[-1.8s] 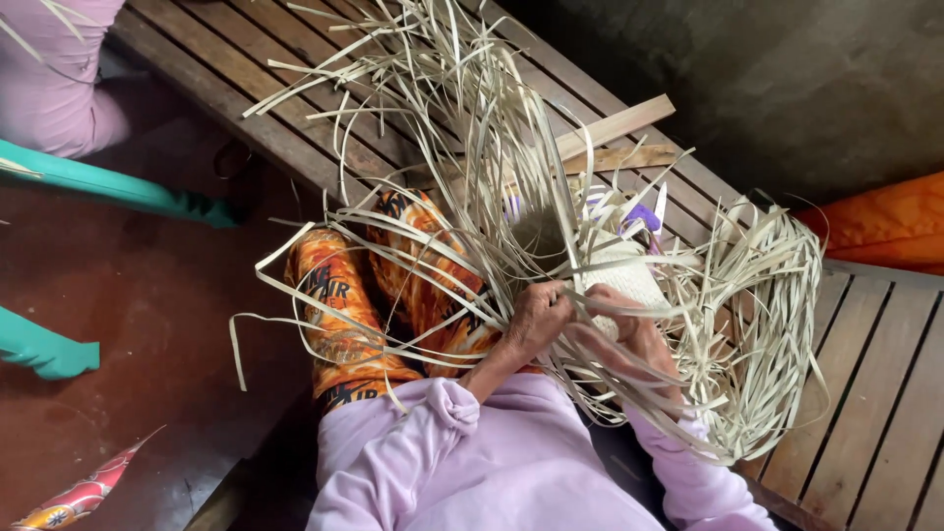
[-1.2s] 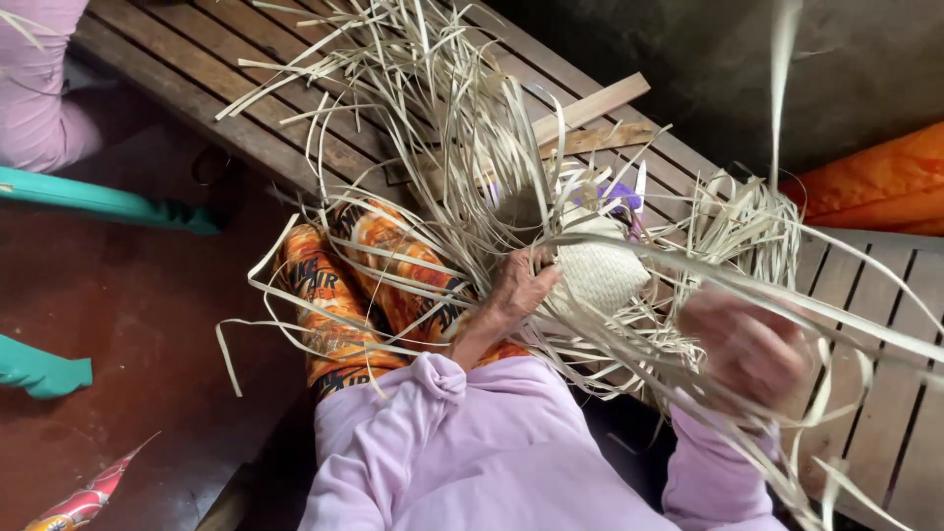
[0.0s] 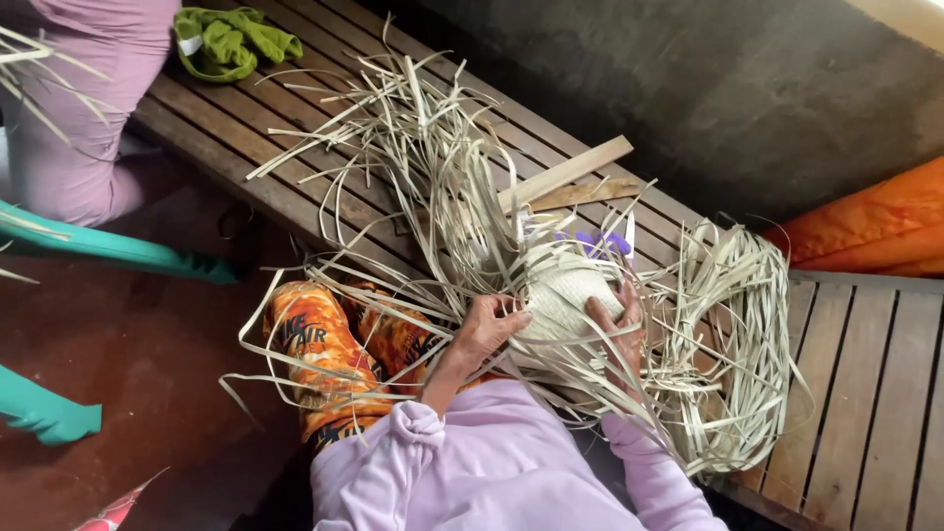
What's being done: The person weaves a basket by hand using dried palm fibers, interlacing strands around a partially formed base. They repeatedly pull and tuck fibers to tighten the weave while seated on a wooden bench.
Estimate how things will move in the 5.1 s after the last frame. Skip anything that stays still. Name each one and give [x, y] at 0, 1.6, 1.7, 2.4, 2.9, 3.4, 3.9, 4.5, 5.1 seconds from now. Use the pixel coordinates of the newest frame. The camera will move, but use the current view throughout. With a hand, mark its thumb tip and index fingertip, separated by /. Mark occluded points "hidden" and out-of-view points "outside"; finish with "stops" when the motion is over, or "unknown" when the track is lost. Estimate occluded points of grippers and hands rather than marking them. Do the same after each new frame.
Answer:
partly woven palm fiber basket: [558, 295] [536, 299] [534, 298] [537, 276] stops
left hand: [537, 316]/[530, 316] [248, 376]/[215, 353] [280, 366]/[227, 321] [492, 328]/[490, 334] [491, 320]/[489, 326] [495, 321]/[497, 322] [502, 314]/[502, 309] [503, 320]/[512, 316] [502, 311]/[514, 310]
right hand: [581, 301]/[621, 278] [590, 303]/[579, 298] [576, 300]/[582, 291] [527, 310]/[521, 291] [534, 292]/[527, 291] [511, 318]/[508, 311] [510, 308]/[505, 304] [510, 305]/[509, 299] [516, 295]/[518, 299]

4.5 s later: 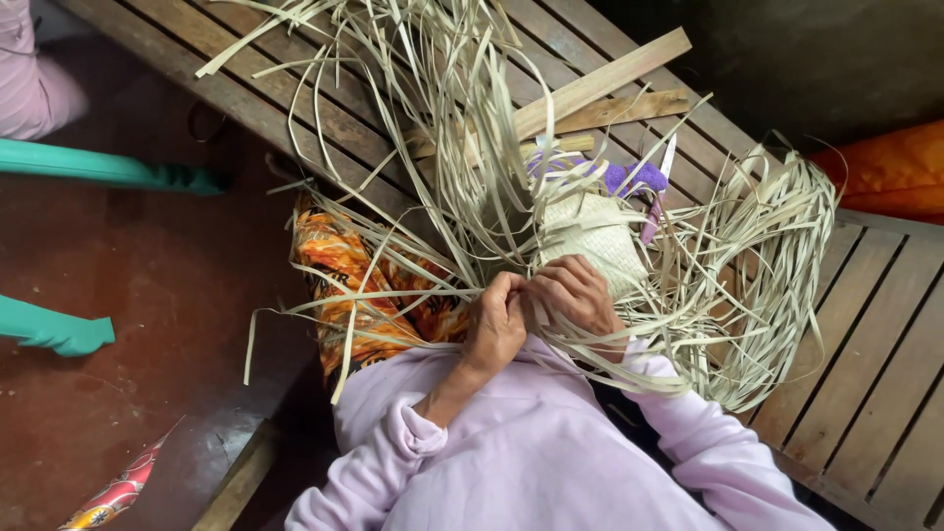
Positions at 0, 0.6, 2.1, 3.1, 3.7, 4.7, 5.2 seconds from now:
partly woven palm fiber basket: [568, 251] [565, 244] [562, 244] [559, 254] [560, 266] stops
left hand: [519, 291]/[529, 286] [518, 284]/[532, 282] [532, 269]/[538, 269] [534, 267]/[541, 280] [534, 278]/[528, 289] [543, 269]/[540, 287] [529, 269]/[525, 283]
right hand: [532, 301]/[529, 286] [538, 281]/[539, 282] [554, 292]/[552, 288] [564, 284]/[564, 269] [751, 307]/[706, 316] [596, 331]/[589, 334] [671, 395]/[675, 404]

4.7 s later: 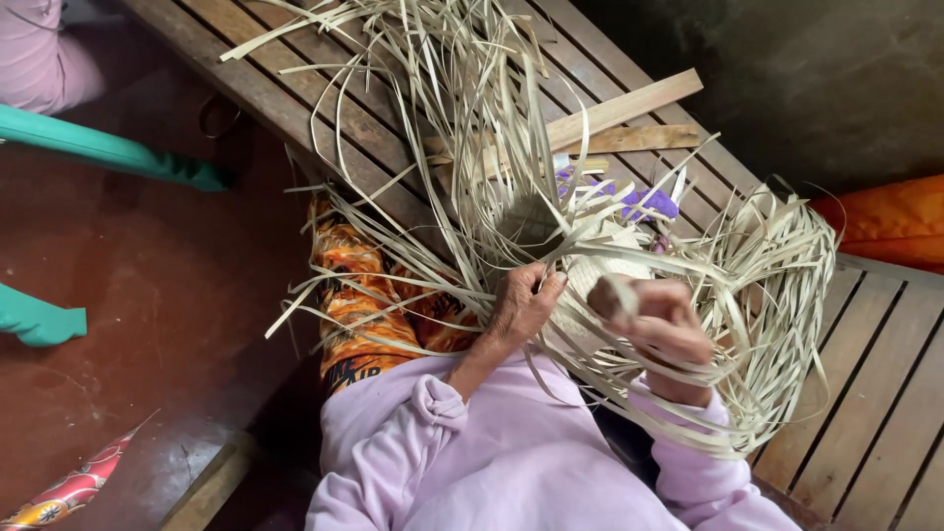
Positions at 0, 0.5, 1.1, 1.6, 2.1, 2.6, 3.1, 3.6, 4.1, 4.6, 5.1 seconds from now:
left hand: [561, 275]/[556, 294] [548, 272]/[542, 289] [434, 233]/[439, 238] [485, 248]/[477, 265] [528, 286]/[525, 291] [527, 295]/[534, 293] [536, 292]/[539, 297] [543, 297]/[545, 302] [551, 302]/[543, 307] [552, 296]/[551, 306] [567, 302]/[563, 308]
right hand: [627, 330]/[617, 335] [715, 397]/[717, 407] [566, 343]/[552, 322] [566, 337]/[560, 328] [582, 318]/[574, 310] [545, 297]/[539, 295] [556, 330]/[551, 327] [566, 341]/[567, 342] [599, 266]/[582, 275] [566, 325]/[562, 315] [595, 326]/[590, 331]

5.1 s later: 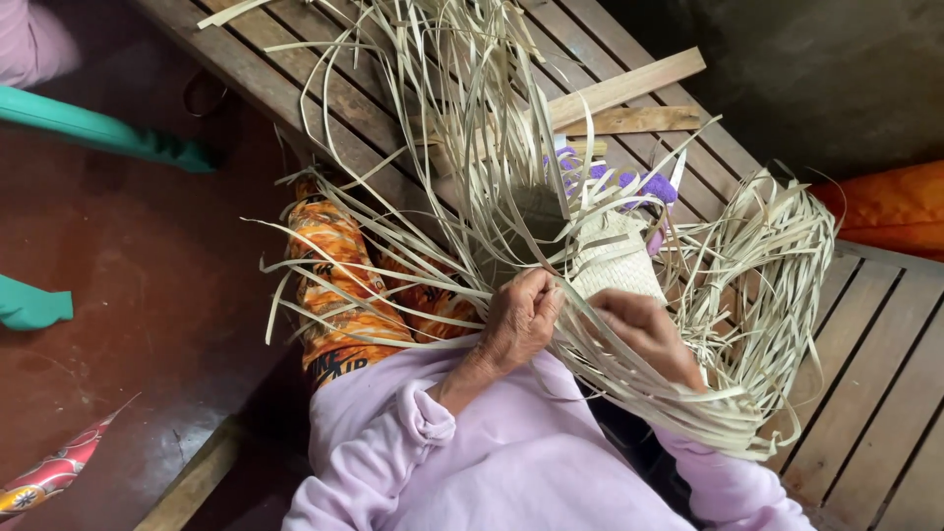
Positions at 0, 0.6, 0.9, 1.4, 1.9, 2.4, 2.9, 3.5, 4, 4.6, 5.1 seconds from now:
left hand: [558, 290]/[554, 296] [558, 292]/[555, 298] [558, 286]/[562, 299] [567, 285]/[566, 285] [573, 289]/[571, 290] [571, 284]/[573, 285] [574, 289]/[586, 283] [576, 281]/[576, 288] [576, 281]/[578, 286] [572, 270]/[570, 289] [579, 266]/[560, 287]
right hand: [587, 315]/[581, 319] [575, 275]/[568, 249] [589, 294]/[586, 295] [596, 312]/[589, 311] [613, 269]/[601, 268] [576, 269]/[585, 256] [569, 285]/[573, 273] [630, 303]/[605, 293] [604, 279]/[598, 271] [582, 319]/[590, 324] [651, 431]/[627, 425]

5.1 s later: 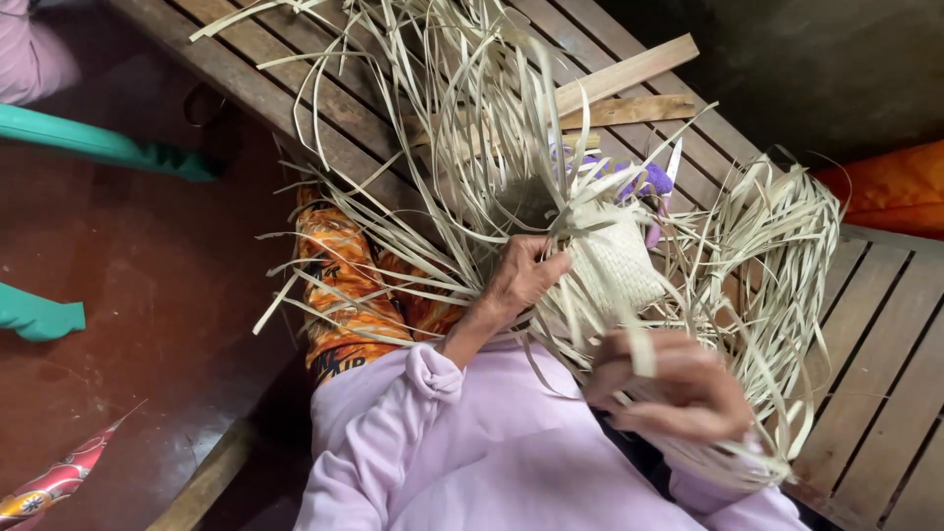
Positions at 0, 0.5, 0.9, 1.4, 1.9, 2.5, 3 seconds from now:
left hand: [569, 259]/[551, 280] [561, 266]/[561, 268] [551, 281]/[550, 270] [396, 309]/[405, 284] [505, 274]/[495, 263] [524, 284]/[519, 287] [529, 292]/[539, 291]
right hand: [634, 421]/[612, 416] [628, 298]/[616, 276] [564, 316]/[561, 288] [581, 279]/[571, 276] [572, 281]/[563, 278] [565, 267]/[550, 264] [555, 303]/[553, 301]

